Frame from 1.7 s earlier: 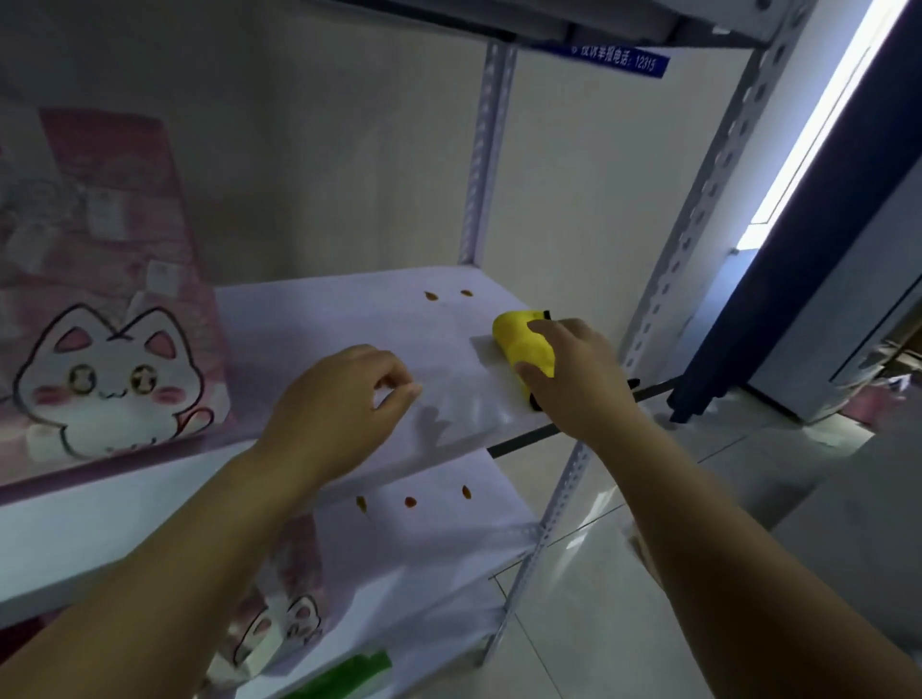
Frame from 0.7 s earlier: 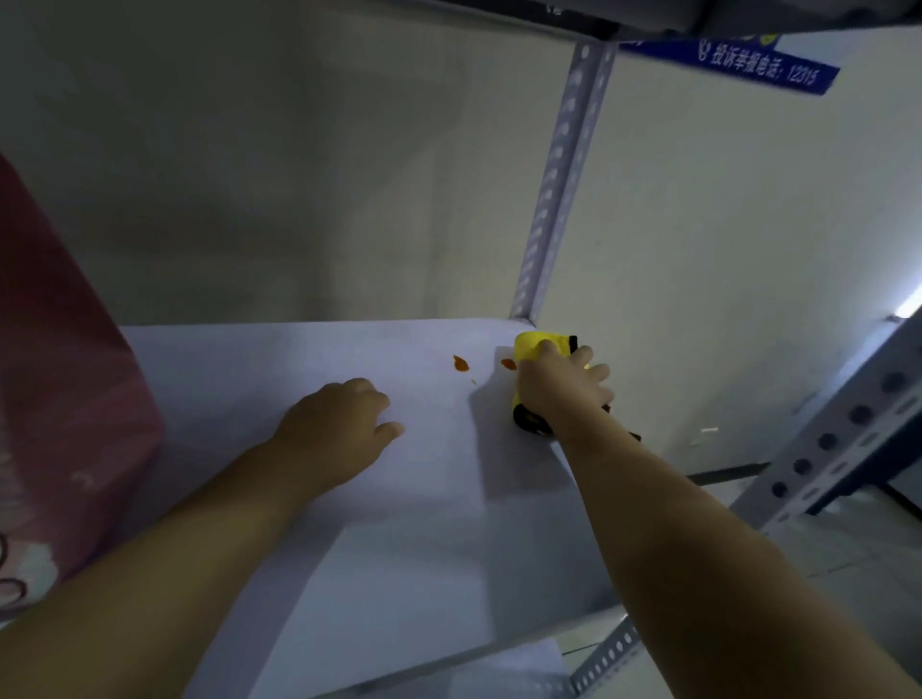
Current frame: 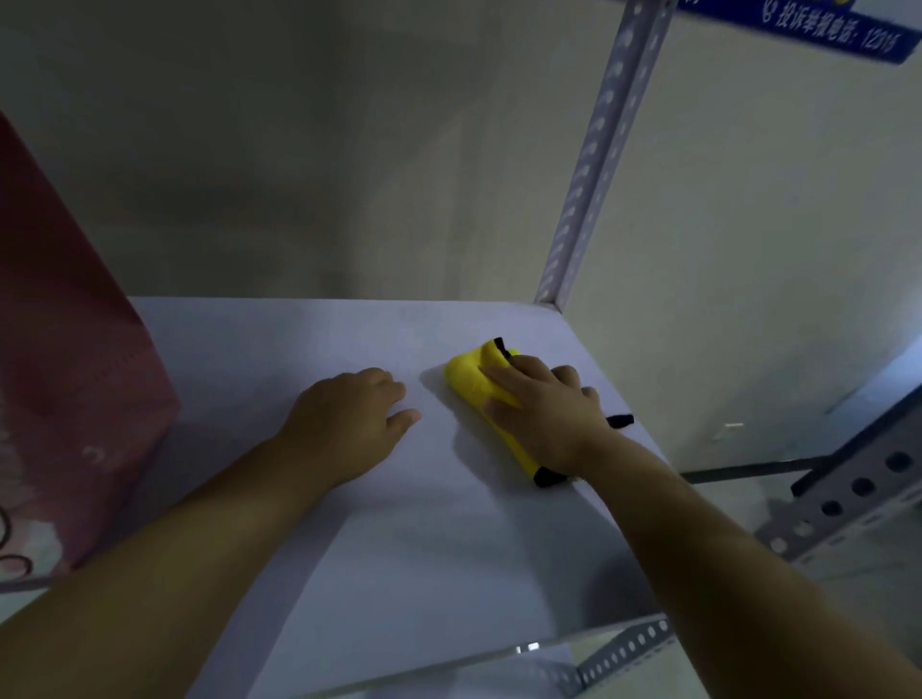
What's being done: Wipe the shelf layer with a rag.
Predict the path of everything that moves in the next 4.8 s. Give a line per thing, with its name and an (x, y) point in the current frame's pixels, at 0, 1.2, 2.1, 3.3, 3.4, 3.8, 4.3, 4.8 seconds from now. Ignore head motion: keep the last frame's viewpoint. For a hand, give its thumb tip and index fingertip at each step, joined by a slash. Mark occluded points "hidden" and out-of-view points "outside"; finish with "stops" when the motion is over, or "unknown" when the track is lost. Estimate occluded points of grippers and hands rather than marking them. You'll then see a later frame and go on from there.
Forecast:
yellow rag with black trim: (507, 404) (529, 382) (419, 572) outside outside outside outside (498, 658)
left hand: (415, 408)/(396, 391) (396, 420)/(379, 424) outside/(214, 694) outside outside outside outside outside
right hand: (486, 399)/(480, 360) (514, 372)/(524, 341) (389, 569)/(410, 503) outside outside outside outside/(481, 694) (480, 657)/(499, 617)

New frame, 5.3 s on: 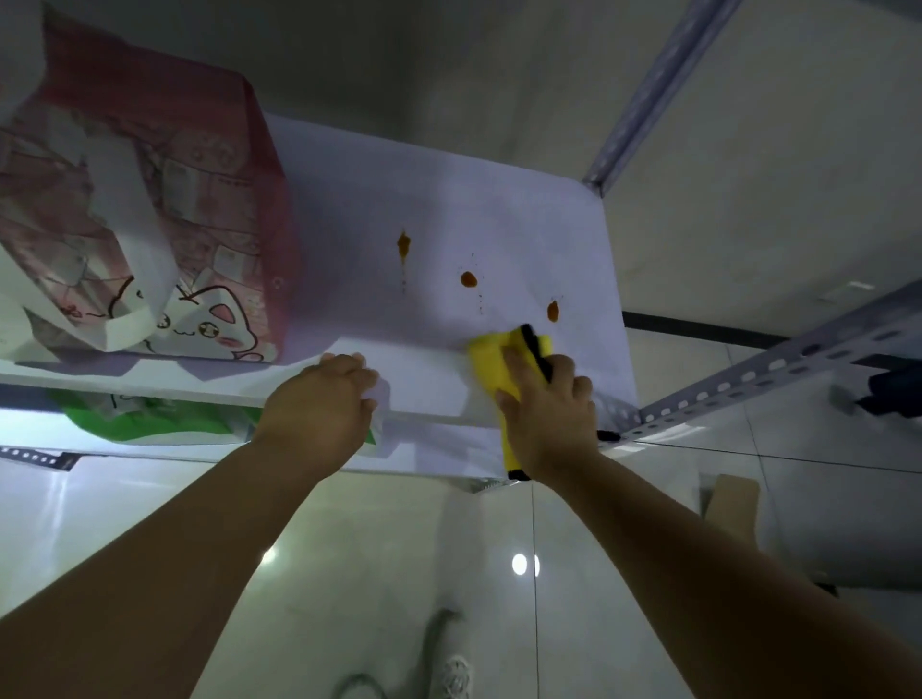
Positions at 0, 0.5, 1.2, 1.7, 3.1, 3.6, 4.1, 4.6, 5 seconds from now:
yellow rag with black trim: (516, 386) (552, 299) (500, 258) (494, 344) (424, 290) (468, 267) (531, 318) (501, 392) (448, 424)
left hand: (373, 389)/(379, 362) (401, 364)/(381, 323) (405, 361)/(383, 332) (404, 359)/(380, 322) (401, 361)/(371, 317) (402, 362)/(373, 321) (398, 365)/(370, 323) (403, 415)/(385, 383) (319, 516)/(289, 467)
right hand: (502, 391)/(513, 345) (533, 296)/(551, 280) (476, 256)/(496, 235) (472, 350)/(475, 306) (411, 302)/(393, 262) (446, 267)/(448, 237) (512, 318)/(524, 281) (494, 390)/(484, 352) (437, 412)/(422, 369)

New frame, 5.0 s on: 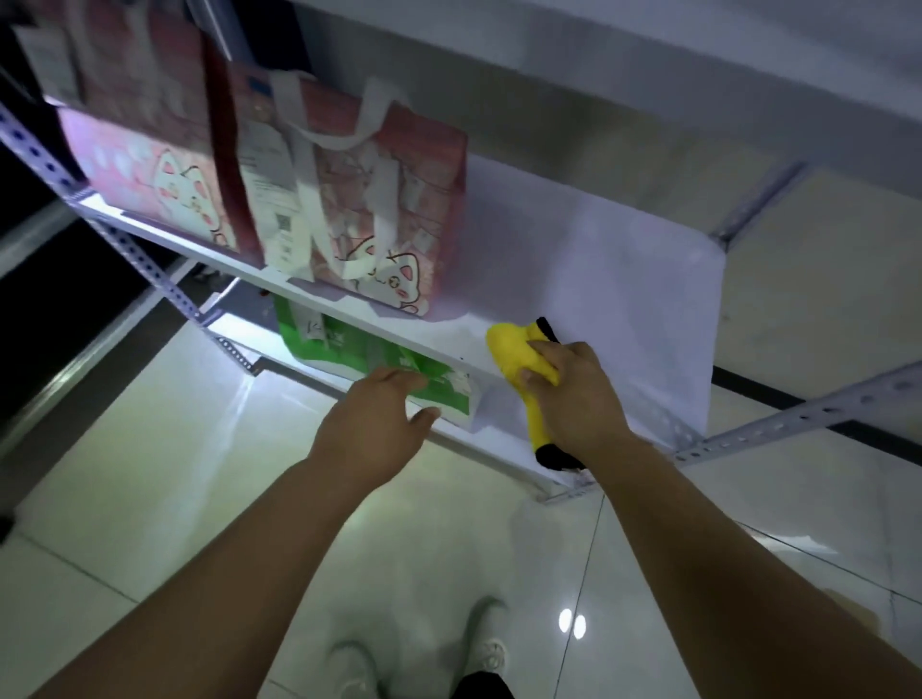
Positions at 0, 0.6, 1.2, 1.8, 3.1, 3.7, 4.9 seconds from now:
yellow rag with black trim: (532, 380) (414, 433) (506, 505) (528, 471) (528, 446) (579, 411) (560, 384)
left hand: (437, 401)/(426, 371) (276, 447)/(278, 406) (409, 502)/(404, 480) (485, 463)/(484, 449) (496, 445)/(501, 434) (508, 423)/(512, 420) (508, 424)/(517, 414)
right hand: (526, 368)/(523, 339) (404, 419)/(424, 370) (500, 494)/(512, 462) (525, 464)/(537, 447) (522, 447)/(527, 426) (574, 413)/(587, 400) (556, 379)/(565, 369)

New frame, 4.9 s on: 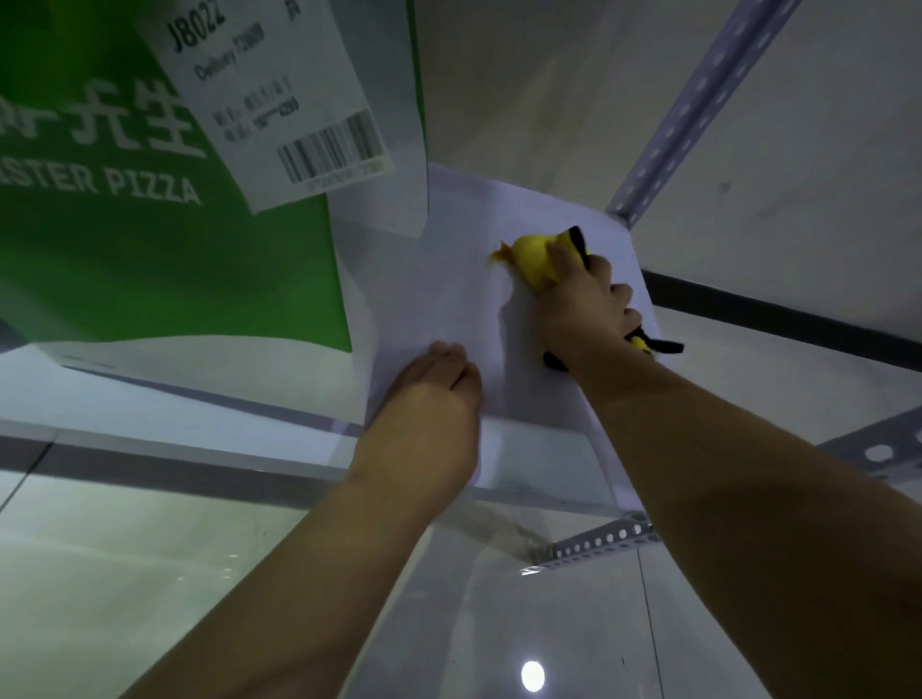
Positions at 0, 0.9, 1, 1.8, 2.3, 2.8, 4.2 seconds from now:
yellow rag with black trim: (558, 282) (524, 303) (534, 281) (581, 362) (571, 504) outside outside
left hand: (472, 391)/(486, 361) (475, 389)/(486, 353) (474, 388)/(486, 354) (449, 443)/(457, 410) (477, 569)/(447, 552) outside outside
right hand: (550, 268)/(560, 249) (503, 302)/(493, 261) (506, 271)/(507, 237) (560, 364)/(559, 319) (576, 495)/(556, 437) outside/(441, 559) outside

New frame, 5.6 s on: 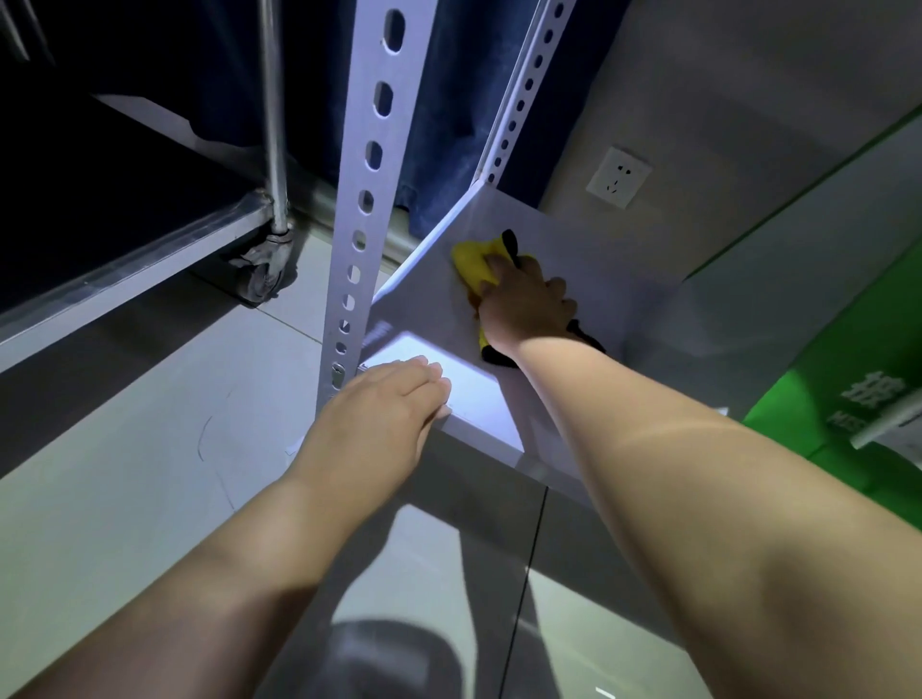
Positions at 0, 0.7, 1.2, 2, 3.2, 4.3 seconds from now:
yellow rag with black trim: (498, 285) (552, 321) (541, 277) (522, 277) (482, 286) hidden
left hand: (429, 412)/(435, 404) (441, 404)/(438, 401) (456, 391)/(436, 403) stops
right hand: (492, 285)/(487, 260) (549, 328)/(544, 289) (533, 260)/(548, 249) (520, 270)/(523, 247) (472, 282)/(469, 254) unknown

